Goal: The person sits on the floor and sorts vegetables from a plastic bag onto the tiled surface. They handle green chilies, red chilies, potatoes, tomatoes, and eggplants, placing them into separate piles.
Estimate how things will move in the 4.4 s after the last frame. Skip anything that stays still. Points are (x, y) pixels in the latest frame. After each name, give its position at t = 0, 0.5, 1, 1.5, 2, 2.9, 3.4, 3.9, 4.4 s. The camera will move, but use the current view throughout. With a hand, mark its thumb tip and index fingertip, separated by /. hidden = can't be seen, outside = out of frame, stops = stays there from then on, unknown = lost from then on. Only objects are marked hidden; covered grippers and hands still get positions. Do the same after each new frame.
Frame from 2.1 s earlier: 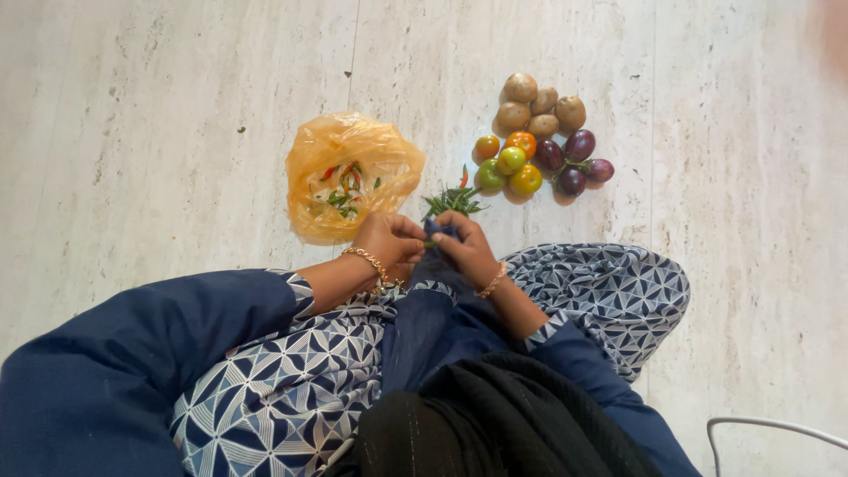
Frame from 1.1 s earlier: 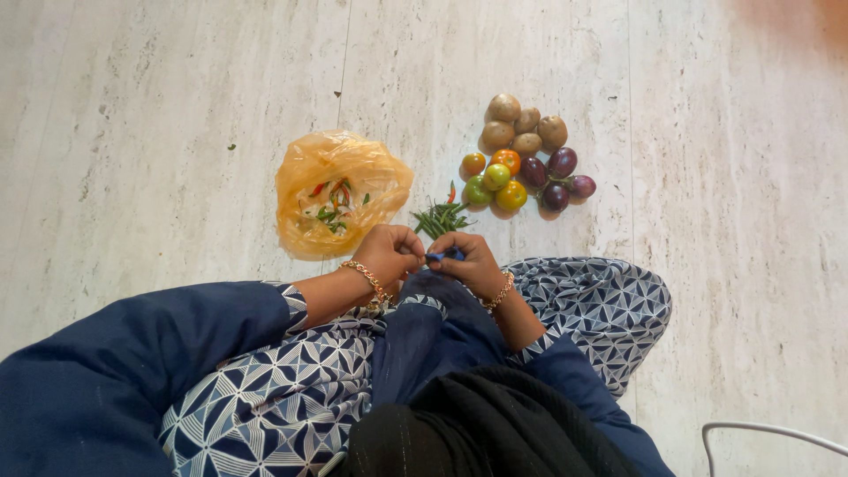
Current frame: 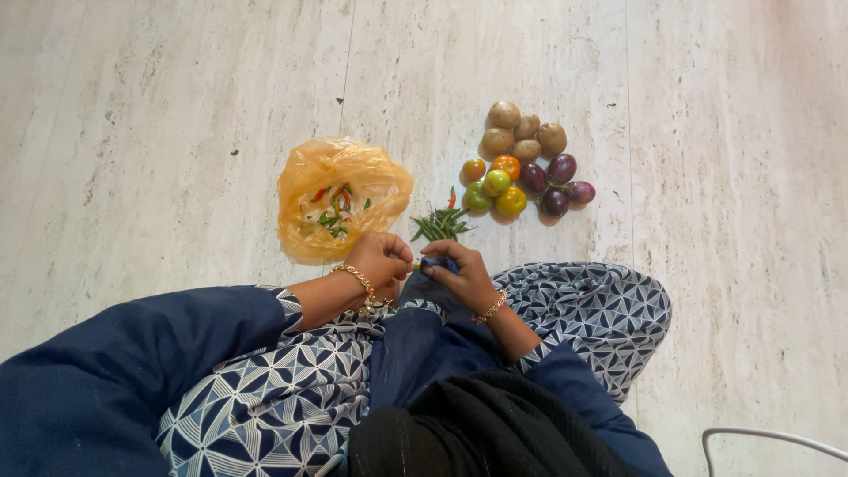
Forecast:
small blue cloth: (437, 264) (451, 247) (465, 218) (449, 227) (468, 244) stops
green chili: (416, 264) (431, 246) hidden hidden hidden hidden hidden hidden hidden
orange-red chili: hidden hidden hidden hidden hidden (406, 208) (332, 204) (443, 207) (466, 217)
left hand: (409, 267)/(408, 261) (410, 263)/(409, 257) (406, 264)/(405, 257) (319, 199)/(323, 196) (325, 187)/(323, 186) (387, 205)/(397, 216) (315, 191)/(328, 198) (427, 205)/(424, 192) (445, 197)/(451, 192)
right hand: (428, 271)/(426, 256) (440, 253)/(440, 247) (455, 224)/(461, 213) (439, 240)/(441, 218) (463, 250)/(462, 241) (462, 235)/(456, 234) (464, 236)/(460, 234) (458, 240)/(455, 233) (460, 240)/(455, 229)

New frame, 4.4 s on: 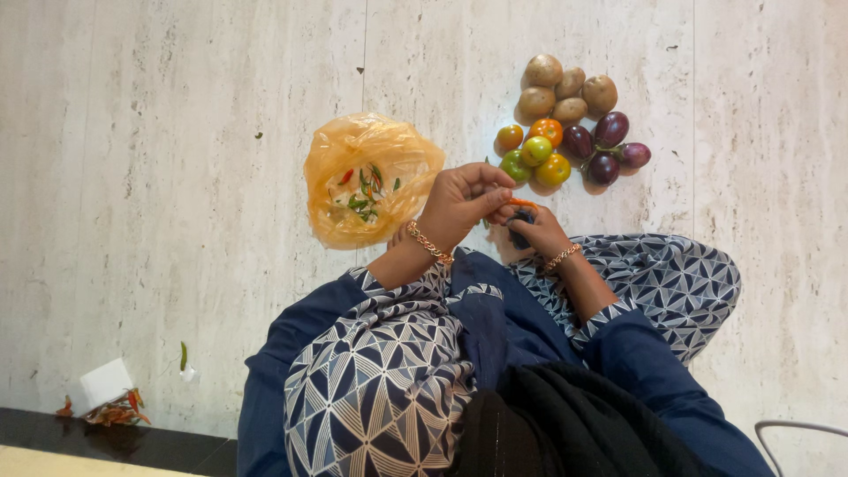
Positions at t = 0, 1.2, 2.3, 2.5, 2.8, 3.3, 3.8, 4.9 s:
small blue cloth: (521, 225) (508, 219) (506, 221) (507, 221) (515, 221) (491, 230) (499, 235) (503, 230)
orange-red chili: (522, 203) hidden (149, 347) stops
bright red chili: (347, 176) (347, 176) (343, 161) (400, 163) (477, 207) (477, 221) (481, 225) (488, 218)
left hand: (504, 192)/(510, 185) (371, 219)/(367, 207) (349, 168)/(346, 165) (400, 170)/(406, 170) (474, 214)/(474, 213) (479, 230)/(481, 224) (479, 229)/(479, 224) (483, 224)/(481, 215)
right hand: (512, 223)/(504, 210) (505, 221)/(501, 214) (504, 226)/(501, 215) (505, 225)/(504, 210) (512, 221)/(508, 214) (492, 219)/(483, 220) (489, 232)/(486, 226) (494, 222)/(492, 220)

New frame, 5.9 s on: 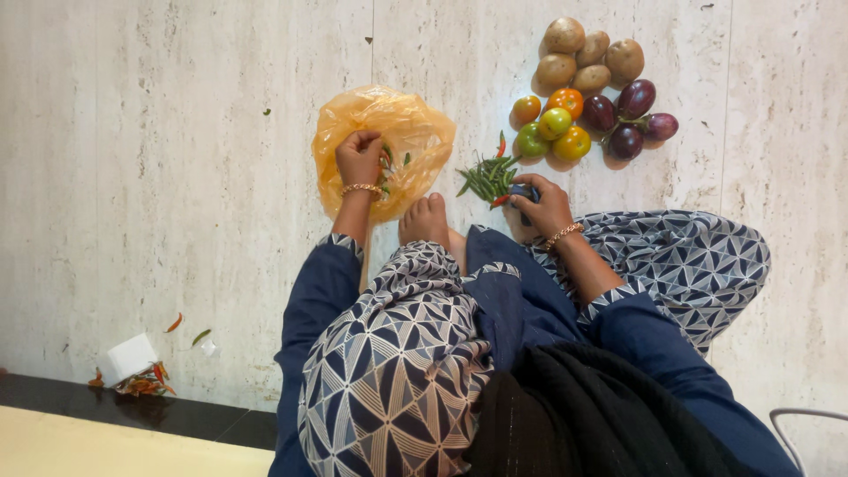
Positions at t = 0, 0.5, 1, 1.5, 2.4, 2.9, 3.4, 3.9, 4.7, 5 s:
small blue cloth: (523, 196) (520, 198) (527, 202) (521, 197) (507, 206) (521, 204) (526, 204) (515, 191) (531, 204) (537, 202)
dark reddish chili: hidden hidden (386, 150) (491, 187) (492, 192) (498, 184) stops
green chili: hidden hidden (405, 145) (405, 145) (405, 145) (405, 145) (441, 158) (478, 172) (479, 171) hidden
left hand: (380, 138)/(379, 132) (388, 142)/(383, 137) (380, 138)/(377, 125) (488, 186)/(487, 177) (491, 191)/(490, 186) (466, 167)/(463, 158) (410, 142)/(405, 138) (465, 175)/(468, 170) (471, 175)/(471, 165) (425, 152)/(425, 144)
right hand: (513, 198)/(516, 181) (510, 203)/(513, 186) (516, 193)/(515, 183) (535, 178)/(516, 176) (501, 202)/(499, 192) (515, 196)/(516, 189) (522, 194)/(524, 187) (533, 171)/(515, 169) (528, 191)/(530, 182) (537, 187)/(539, 180)

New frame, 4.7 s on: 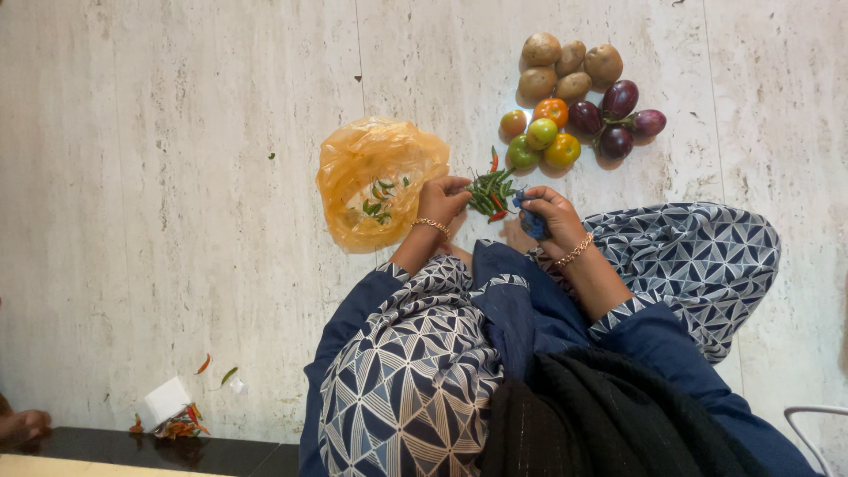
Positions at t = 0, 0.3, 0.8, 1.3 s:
small blue cloth: (531, 216) (539, 213) (523, 225) (505, 213)
left hand: (470, 193)/(470, 183) (424, 176)/(423, 168) (382, 184)/(381, 179) (459, 204)/(460, 198)
right hand: (527, 203)/(528, 195) (536, 199)/(539, 191) (518, 214)/(517, 206) (514, 191)/(504, 192)

